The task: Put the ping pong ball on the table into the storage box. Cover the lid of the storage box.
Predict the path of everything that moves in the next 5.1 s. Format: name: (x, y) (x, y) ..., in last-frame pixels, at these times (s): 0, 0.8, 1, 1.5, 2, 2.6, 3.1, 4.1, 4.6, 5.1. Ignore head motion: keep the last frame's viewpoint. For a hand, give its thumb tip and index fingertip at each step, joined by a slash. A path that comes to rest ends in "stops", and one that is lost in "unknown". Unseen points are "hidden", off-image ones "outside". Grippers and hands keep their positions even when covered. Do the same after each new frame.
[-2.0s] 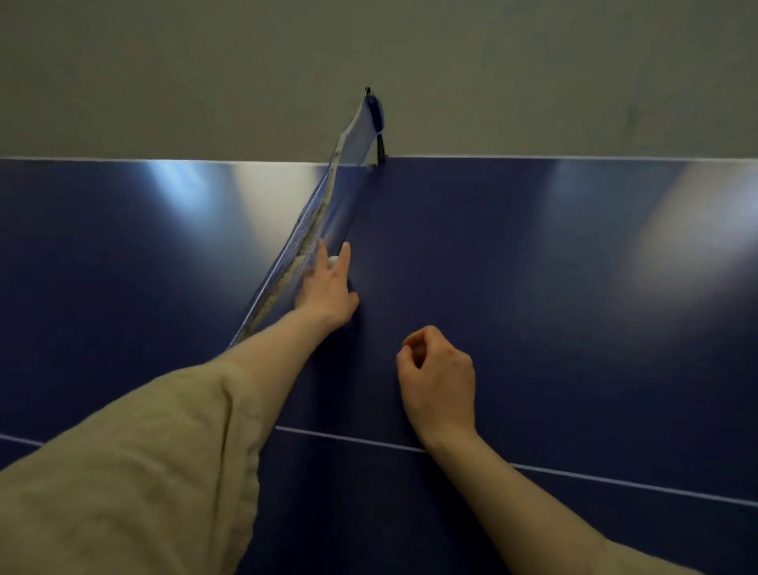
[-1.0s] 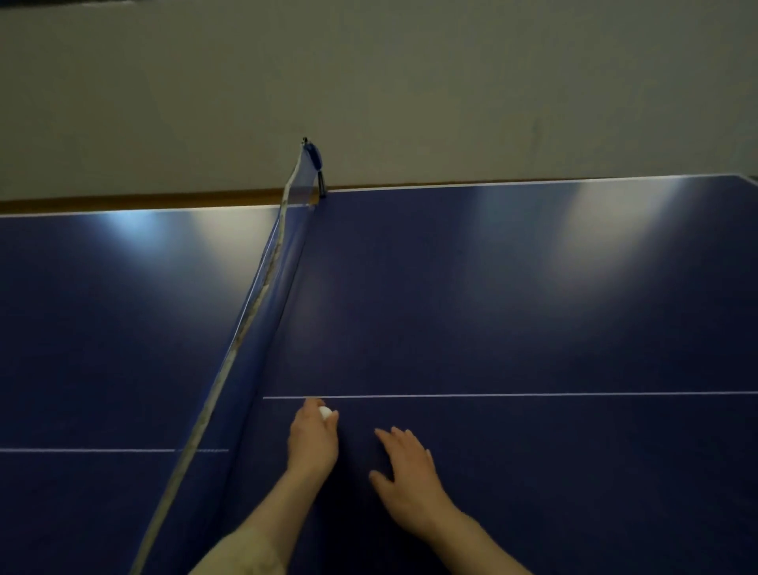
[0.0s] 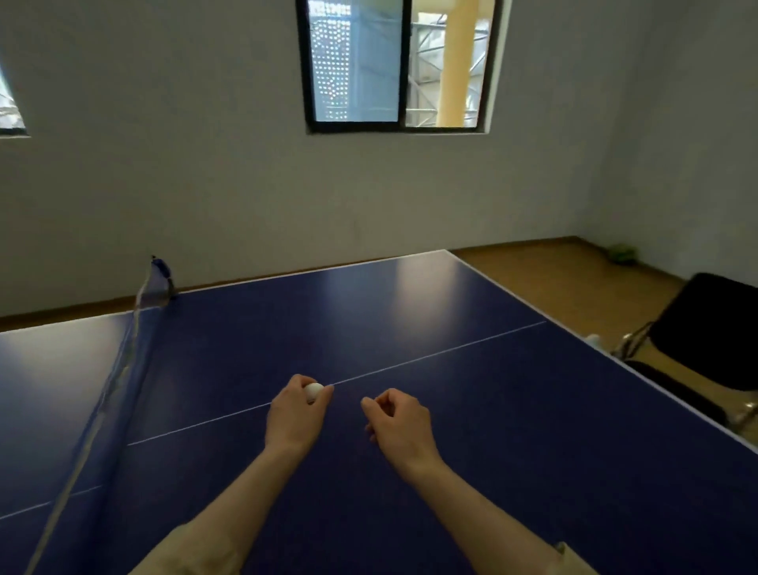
white ping pong ball: (313, 391) outside outside outside outside (666, 296) (567, 286) (558, 325) (572, 334) (572, 334)
left hand: (328, 383)/(316, 387) outside outside outside outside (677, 292)/(657, 288) (574, 283)/(565, 281) (561, 323)/(555, 323) (569, 335)/(561, 334) (568, 356)/(565, 357)
right hand: (365, 398)/(368, 416) outside outside outside outside (683, 267)/(683, 272) (568, 264)/(568, 266) (563, 307)/(561, 308) (569, 306)/(567, 307) (564, 316)/(562, 318)

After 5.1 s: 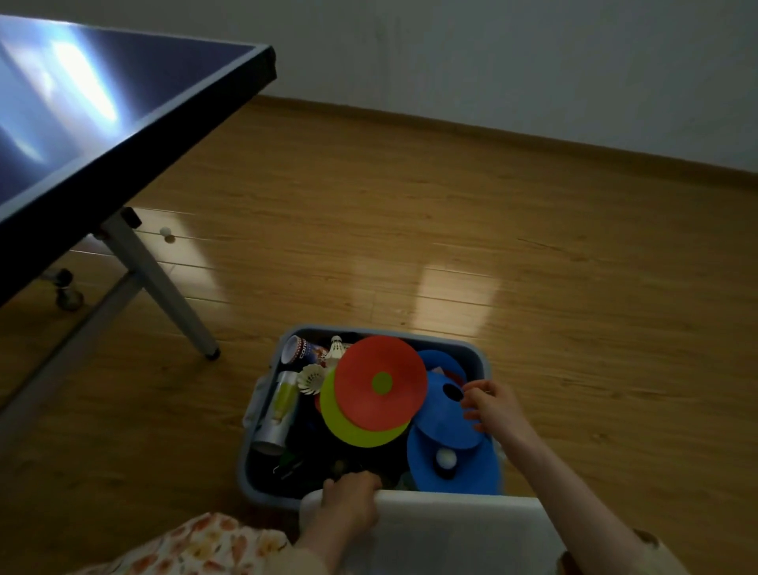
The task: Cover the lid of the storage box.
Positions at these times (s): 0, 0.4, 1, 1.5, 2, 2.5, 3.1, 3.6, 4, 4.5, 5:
white plastic storage box lid: (448, 535) (436, 523) (399, 454) (376, 399) (364, 397) (374, 407) (376, 416) stops
left hand: (367, 506)/(378, 494) (386, 474)/(388, 460) (328, 360)/(299, 300) (256, 368)/(241, 356) (266, 342)/(257, 343) (261, 385)/(257, 353) (270, 379)/(263, 353) (273, 383)/(266, 361) (271, 389)/(248, 384) (266, 395)/(262, 400) (265, 393)/(260, 398)
right hand: (470, 389)/(462, 389) (434, 458)/(445, 459) (447, 403)/(464, 392) (464, 307)/(483, 281) (468, 412)/(487, 428) (478, 428)/(495, 423) (480, 418)/(496, 426) (480, 417)/(482, 418) (471, 403)/(485, 415) (477, 412)/(484, 412) (476, 407)/(480, 412)

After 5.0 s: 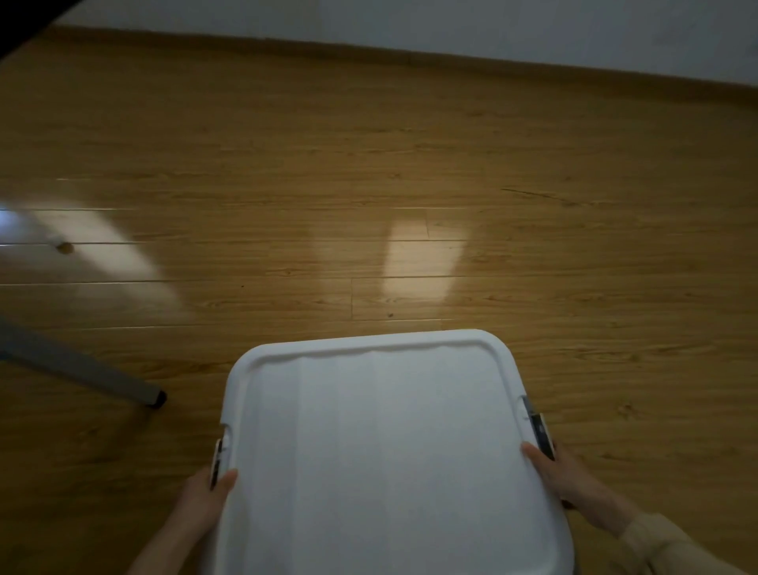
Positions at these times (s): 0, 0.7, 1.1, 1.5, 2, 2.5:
white plastic storage box lid: (383, 461) (383, 465) (390, 467) stops
left hand: (233, 474)/(227, 476) (232, 476)/(228, 476) (239, 477)/(234, 467) (243, 489)/(231, 478) (243, 485)/(233, 479) (234, 476)/(211, 455)
right hand: (519, 443)/(521, 442) (522, 450)/(526, 449) (521, 446)/(526, 453) (533, 468)/(545, 447) (529, 465)/(538, 453) (539, 480)/(548, 481)

